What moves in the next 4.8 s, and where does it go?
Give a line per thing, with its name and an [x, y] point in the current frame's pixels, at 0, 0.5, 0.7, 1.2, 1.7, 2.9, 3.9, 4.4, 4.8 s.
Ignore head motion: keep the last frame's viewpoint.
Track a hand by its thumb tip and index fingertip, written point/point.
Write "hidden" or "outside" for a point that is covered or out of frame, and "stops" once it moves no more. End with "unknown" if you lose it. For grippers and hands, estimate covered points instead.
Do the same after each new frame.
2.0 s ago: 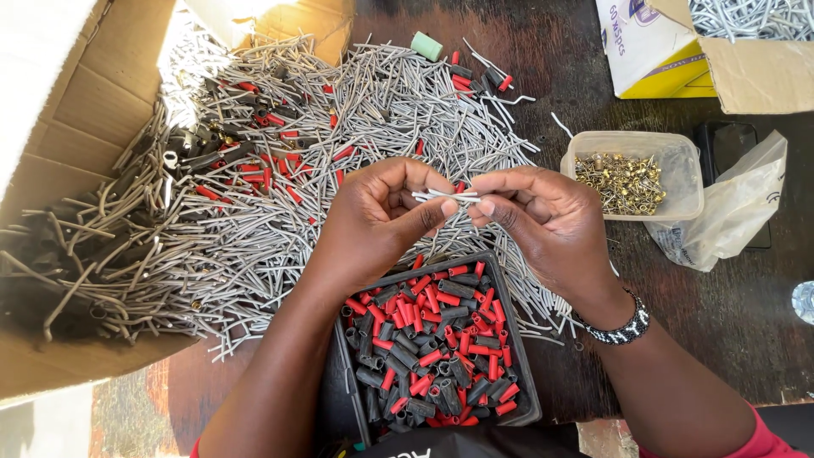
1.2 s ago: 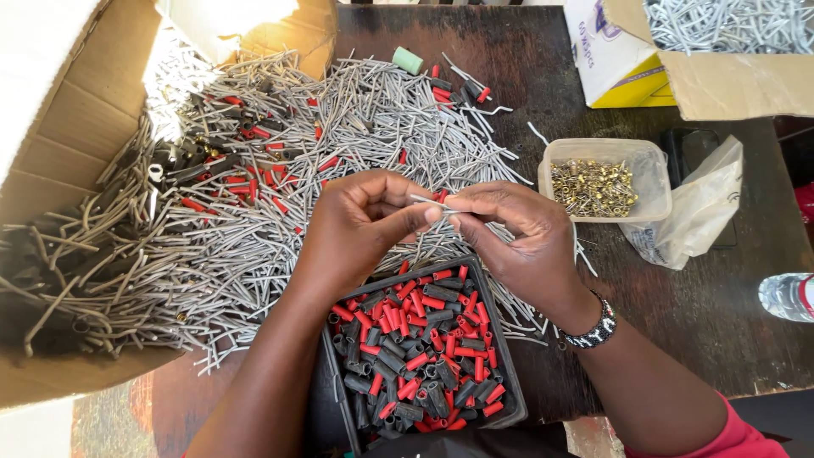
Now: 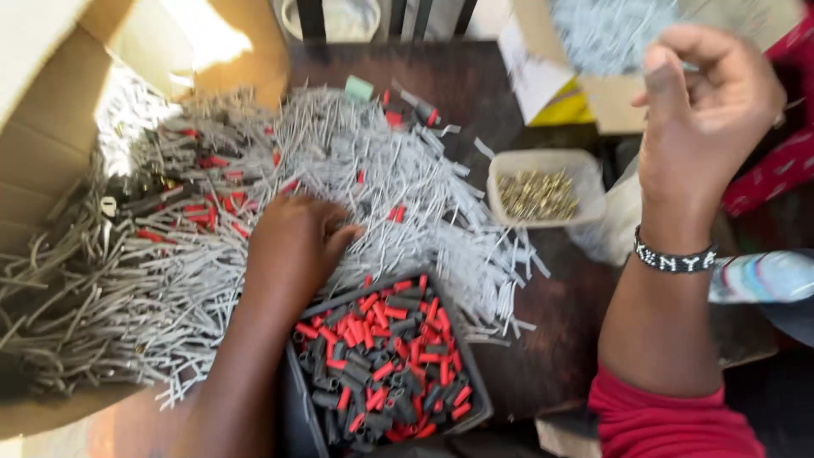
small bunch of grey wire pieces: hidden hidden hidden hidden hidden hidden [389, 212] [377, 213] [323, 205]
left hand: [357, 232]/[336, 233] [324, 237]/[334, 242] [329, 228]/[328, 232] [387, 258]/[359, 212] [355, 232]/[351, 231] [364, 237]/[360, 224] [390, 231]/[387, 197] [365, 206]/[374, 200] [298, 177]/[321, 180]
right hand: [655, 50]/[657, 48] [396, 243]/[393, 197] [406, 230]/[402, 209] [425, 191]/[419, 189] [434, 208]/[420, 194] [410, 238]/[402, 211] [402, 224]/[401, 213] [399, 220]/[399, 214] [425, 211]/[417, 207]

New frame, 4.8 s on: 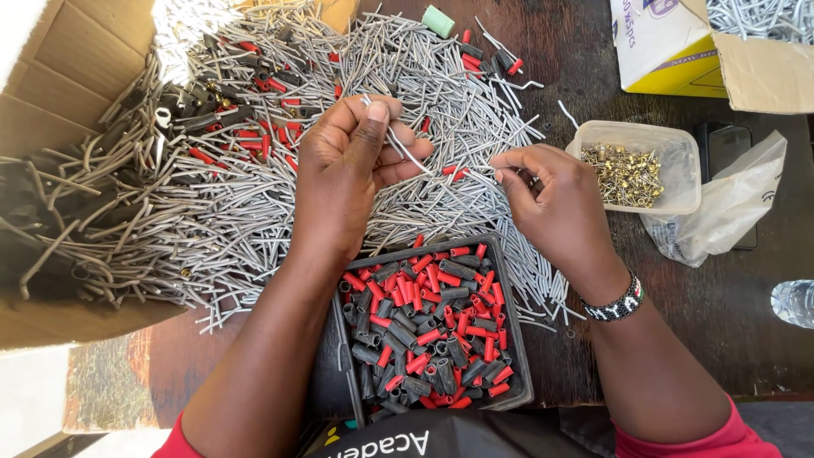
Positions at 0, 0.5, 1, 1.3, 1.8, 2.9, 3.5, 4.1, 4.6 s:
small bunch of grey wire pieces: [399, 145] [399, 153] [426, 177] [426, 188] [452, 188] [476, 204] [626, 119] outside hidden
left hand: [379, 106]/[400, 115] [382, 110]/[406, 116] [430, 153]/[447, 156] [431, 155]/[449, 159] [449, 179]/[472, 180] [467, 214]/[462, 132] [486, 213]/[465, 146] [464, 199]/[449, 133] [420, 209]/[418, 162]
right hand: [502, 170]/[493, 165] [496, 185]/[496, 176] [507, 158]/[507, 156] [499, 180]/[495, 171] [465, 185]/[467, 167] [479, 194]/[477, 198] [634, 117]/[624, 116] outside [541, 138]/[527, 132]

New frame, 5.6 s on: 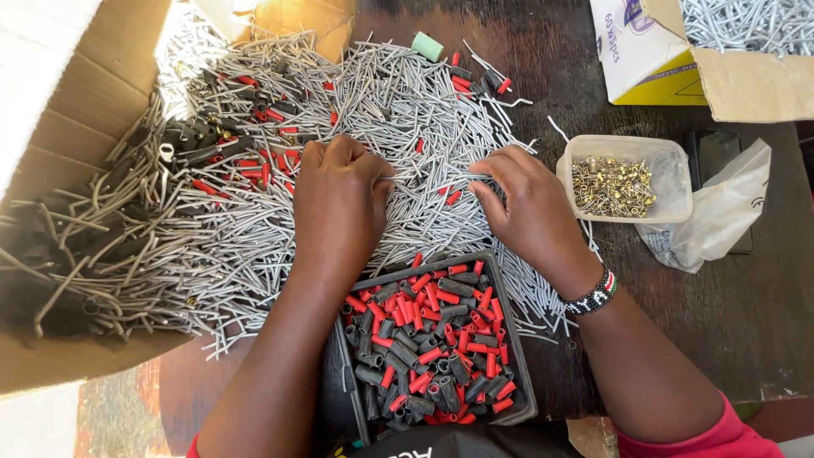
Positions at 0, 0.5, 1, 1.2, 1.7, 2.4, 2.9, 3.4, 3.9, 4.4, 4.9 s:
small bunch of grey wire pieces: hidden hidden [459, 179] [450, 186] [446, 184] [763, 24] hidden hidden hidden hidden hidden
left hand: [384, 187]/[386, 178] [397, 177]/[402, 173] [438, 187]/[440, 183] [452, 195]/[450, 189] [451, 190]/[451, 180] [407, 195]/[407, 182] [392, 209]/[387, 189] [394, 205]/[389, 200] [396, 200]/[391, 198] stops
right hand: [472, 183]/[470, 170] [493, 173]/[487, 170] [479, 181]/[475, 172] [463, 197]/[461, 185] [459, 203]/[453, 193] [763, 51]/[747, 64] outside [504, 168]/[502, 140] [495, 175]/[497, 147] [458, 208]/[488, 155] [482, 201]/[481, 174]

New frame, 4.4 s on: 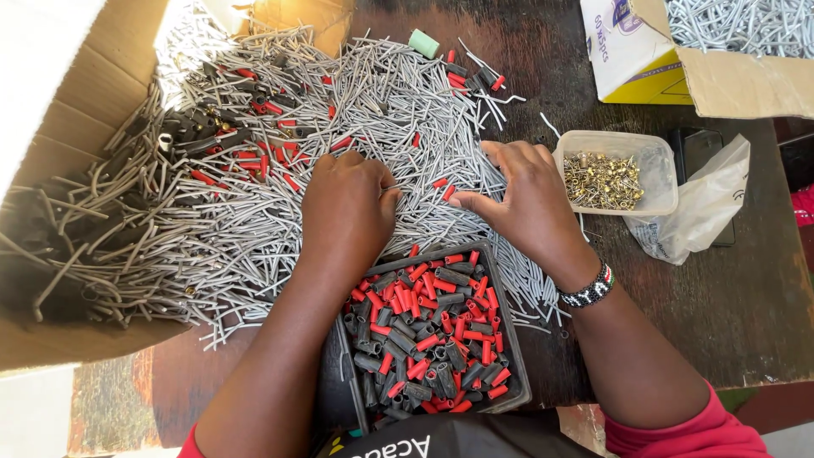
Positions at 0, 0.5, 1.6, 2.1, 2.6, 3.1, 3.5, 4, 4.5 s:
handful of grey wire pieces: hidden [494, 185] [515, 159] outside hidden hidden hidden hidden hidden
right hand: [454, 200]/[483, 148] [477, 193]/[476, 167] [523, 147]/[525, 124] outside outside [529, 139]/[523, 128] [467, 203]/[481, 168] [484, 187]/[480, 174] [503, 176]/[491, 167]

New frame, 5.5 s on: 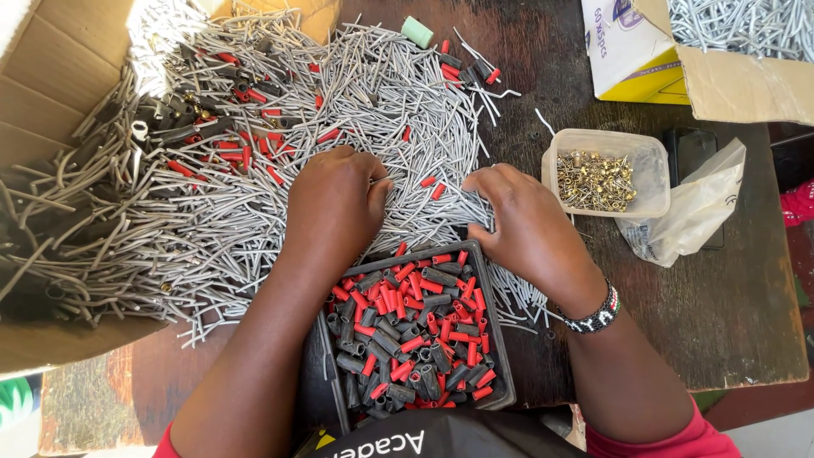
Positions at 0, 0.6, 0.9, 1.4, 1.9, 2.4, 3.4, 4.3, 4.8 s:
handful of grey wire pieces: [478, 201] [494, 186] [500, 172] [637, 108] hidden hidden hidden hidden hidden
left hand: [382, 183]/[382, 184] [387, 187]/[384, 184] [389, 189]/[385, 182] [388, 188]/[379, 188] [389, 192]/[380, 197] [396, 196]/[389, 196] [425, 189]/[431, 181] [413, 200]/[411, 202] [412, 204]/[420, 210]
right hand: [471, 231]/[465, 189] [491, 197]/[487, 171] [497, 187]/[494, 161] [640, 104]/[650, 77] outside [504, 111]/[510, 95] [436, 185]/[454, 184] [430, 198]/[450, 197] [433, 200]/[441, 194]

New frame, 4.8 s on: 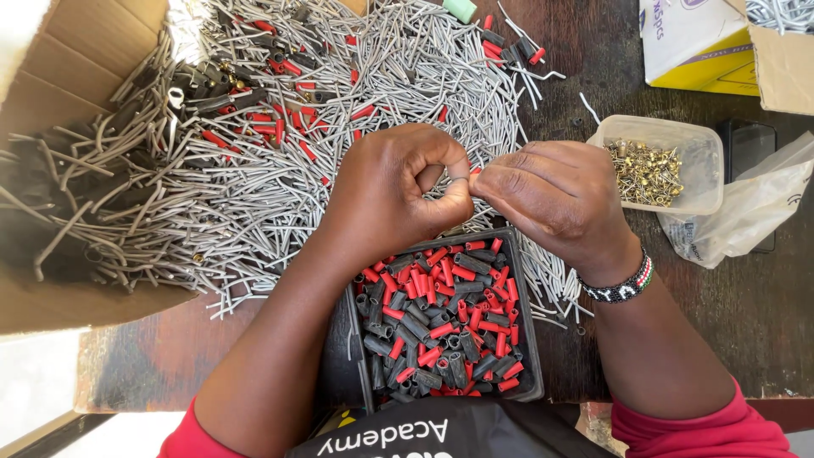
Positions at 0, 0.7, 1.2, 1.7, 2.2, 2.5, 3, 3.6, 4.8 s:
left hand: [451, 187]/[460, 193] [439, 159]/[434, 174] [278, 88]/[267, 68] [272, 122]/[269, 119] [255, 122]/[270, 116] [261, 130]/[275, 114] [308, 112]/[306, 112] [324, 102]/[318, 108] [325, 114]/[330, 119]
right hand: [473, 184]/[483, 178] [472, 174]/[481, 166] [454, 128]/[444, 98] [287, 94]/[291, 95] [315, 94]/[312, 101] [324, 70]/[327, 82] [486, 121]/[485, 104] [511, 148]/[495, 137] [494, 151]/[476, 154]

